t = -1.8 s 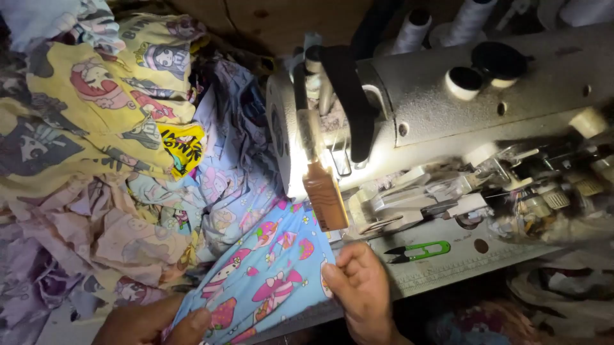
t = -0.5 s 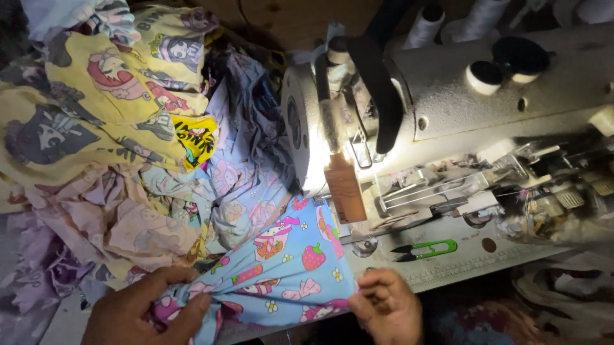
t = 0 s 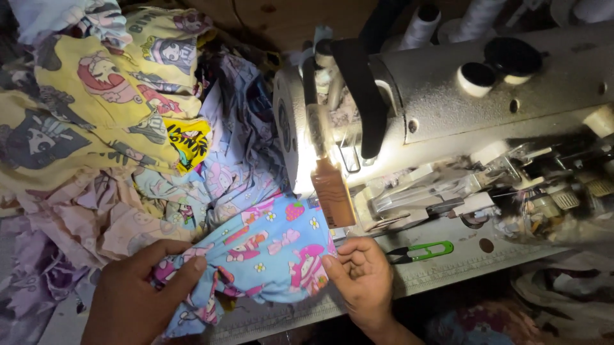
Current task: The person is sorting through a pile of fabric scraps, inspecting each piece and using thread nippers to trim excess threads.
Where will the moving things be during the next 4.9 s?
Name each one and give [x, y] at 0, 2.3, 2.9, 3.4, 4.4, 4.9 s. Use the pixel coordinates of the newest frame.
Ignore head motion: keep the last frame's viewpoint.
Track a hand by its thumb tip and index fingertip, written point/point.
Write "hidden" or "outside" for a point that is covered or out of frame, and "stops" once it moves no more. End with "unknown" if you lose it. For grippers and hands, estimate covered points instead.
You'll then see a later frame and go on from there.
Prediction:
bright blue cartoon-print garment: [257, 257] [302, 209] [256, 280] [252, 292] [251, 289] [234, 261]
green thread nippers: [422, 252] [422, 252] [413, 246] [292, 237] [294, 280] [305, 305]
left hand: [199, 260]/[194, 259] [294, 187]/[285, 189] [256, 247]/[236, 244] [246, 241]/[233, 256] [260, 271]/[258, 273] [281, 288]/[283, 276]

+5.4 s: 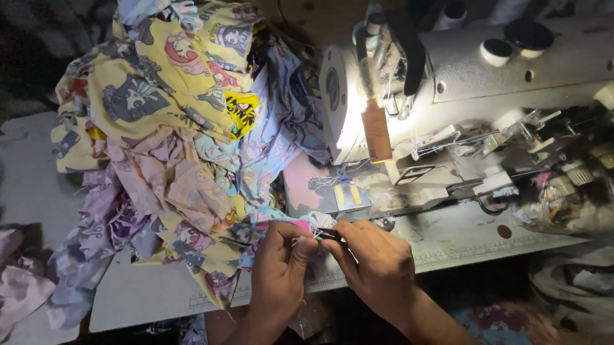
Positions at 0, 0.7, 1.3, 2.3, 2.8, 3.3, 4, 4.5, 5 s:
bright blue cartoon-print garment: [278, 226] [286, 236] [317, 242] [298, 229] [450, 299] hidden hidden hidden hidden
pale blue inside-out printed garment: [285, 120] [285, 120] [285, 120] [285, 120] [285, 120] [273, 150] [314, 342] [243, 232] [243, 229]
green thread nippers: [331, 235] [331, 244] [363, 258] [384, 243] [446, 223] [446, 223] [446, 223] [446, 223] [429, 223]
left hand: [309, 238]/[309, 239] [325, 261]/[323, 263] [305, 239]/[302, 243] [322, 257]/[329, 245] [390, 309]/[368, 315] [246, 147]/[236, 141] outside/[240, 336] [355, 273]/[354, 268] [346, 254]/[345, 252]
right hand: [326, 243]/[335, 230] [329, 250]/[338, 236] [340, 250]/[341, 262] [378, 246]/[379, 236] unknown

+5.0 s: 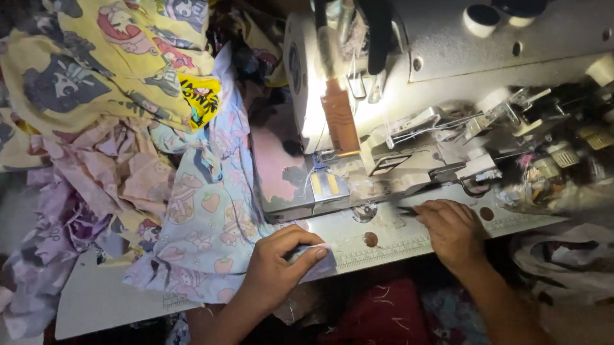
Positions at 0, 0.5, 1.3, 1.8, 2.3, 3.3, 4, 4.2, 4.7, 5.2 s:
pale blue inside-out printed garment: [211, 230] [210, 231] [211, 243] [212, 249] [218, 253] [214, 257] [298, 198] [301, 195] [299, 194] [283, 186]
green thread nippers: [413, 211] [339, 251] [439, 207] stops
left hand: [324, 251]/[324, 248] [329, 250]/[333, 249] [340, 294]/[339, 291] [285, 291]/[286, 295] [269, 305]/[265, 298] [284, 322]/[274, 304] [291, 155]/[286, 159] [302, 154]/[293, 136] [305, 146]/[302, 121] [286, 134]/[289, 99]
right hand: [418, 220]/[416, 210] [339, 259]/[330, 264] [343, 300]/[340, 279] [328, 286]/[322, 295] [318, 296]/[313, 292] [317, 303]/[309, 290] [318, 198]/[319, 238] [326, 202]/[321, 237] [323, 204]/[336, 208] [318, 201]/[320, 178]

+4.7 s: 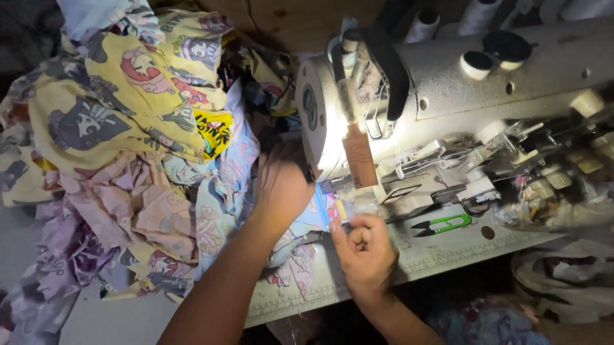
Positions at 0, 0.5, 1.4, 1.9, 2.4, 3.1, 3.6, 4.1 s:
pale blue inside-out printed garment: [309, 218] [293, 211] [287, 271] [320, 222] [318, 228] [317, 221] [314, 224] [327, 207]
left hand: [312, 170]/[309, 146] [293, 159]/[295, 125] [330, 214]/[320, 211] [330, 229]/[313, 219] [317, 221]/[313, 211] [315, 221]/[313, 233] [314, 210]/[307, 207] [326, 228]/[318, 238]
right hand: [333, 227]/[346, 231] [329, 225]/[329, 202] [328, 221]/[330, 231] [320, 239]/[324, 257] [323, 252]/[321, 260] [324, 243]/[317, 237] [329, 249]/[323, 244] [332, 243]/[323, 235]

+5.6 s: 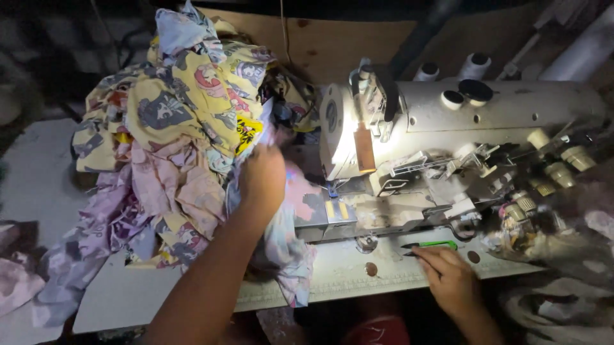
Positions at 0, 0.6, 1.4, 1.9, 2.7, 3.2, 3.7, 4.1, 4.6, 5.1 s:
pale blue inside-out printed garment: [285, 240] [289, 253] [295, 257] [270, 239] [311, 264] [260, 286] [279, 255] [274, 272] [266, 265] [271, 260]
green thread nippers: [432, 247] [342, 223] [355, 237] [360, 265] [403, 261] [426, 254] [426, 254] [426, 254] [412, 258] [344, 293]
left hand: [272, 160]/[271, 161] [286, 215]/[283, 225] [304, 258]/[298, 264] [318, 247]/[317, 253] [312, 250]/[314, 236] [176, 255]/[158, 259] [276, 280]/[270, 285] [309, 336]/[307, 336] [318, 319]/[320, 301] [332, 308]/[332, 278]
right hand: [422, 264]/[415, 249] [337, 232]/[343, 217] [332, 233]/[334, 246] [349, 271]/[354, 251] [395, 270]/[390, 255] [308, 329]/[315, 262] [320, 297]/[325, 291] [333, 307]/[343, 298] [422, 260]/[418, 256] [342, 299]/[347, 287]

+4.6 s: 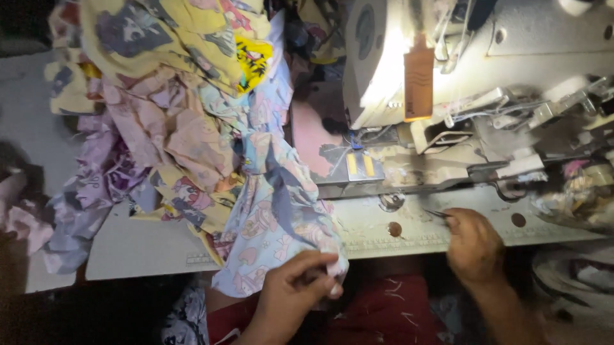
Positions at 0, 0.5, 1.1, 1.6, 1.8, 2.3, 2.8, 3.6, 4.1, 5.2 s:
pale blue inside-out printed garment: [276, 220] [281, 217] [280, 222] [231, 279] [282, 254] [268, 214] [272, 221] [266, 227] [263, 224] [328, 182]
green thread nippers: [441, 216] [364, 259] [483, 209] stops
left hand: [332, 279]/[335, 259] [348, 272]/[350, 240] [370, 290]/[365, 243] [154, 284]/[156, 250] [241, 193]/[256, 159] [328, 258]/[320, 259] [297, 245]/[303, 245] [313, 275]/[319, 255] [311, 270]/[318, 257] [335, 137]/[324, 138]
right hand: [454, 219]/[449, 213] [361, 266]/[368, 254] [399, 259]/[412, 226] [380, 339]/[376, 333] [351, 274]/[348, 269] [353, 252]/[348, 257] [355, 245]/[346, 259] [344, 270]/[336, 265] [335, 270]/[329, 254] [358, 185]/[351, 220]

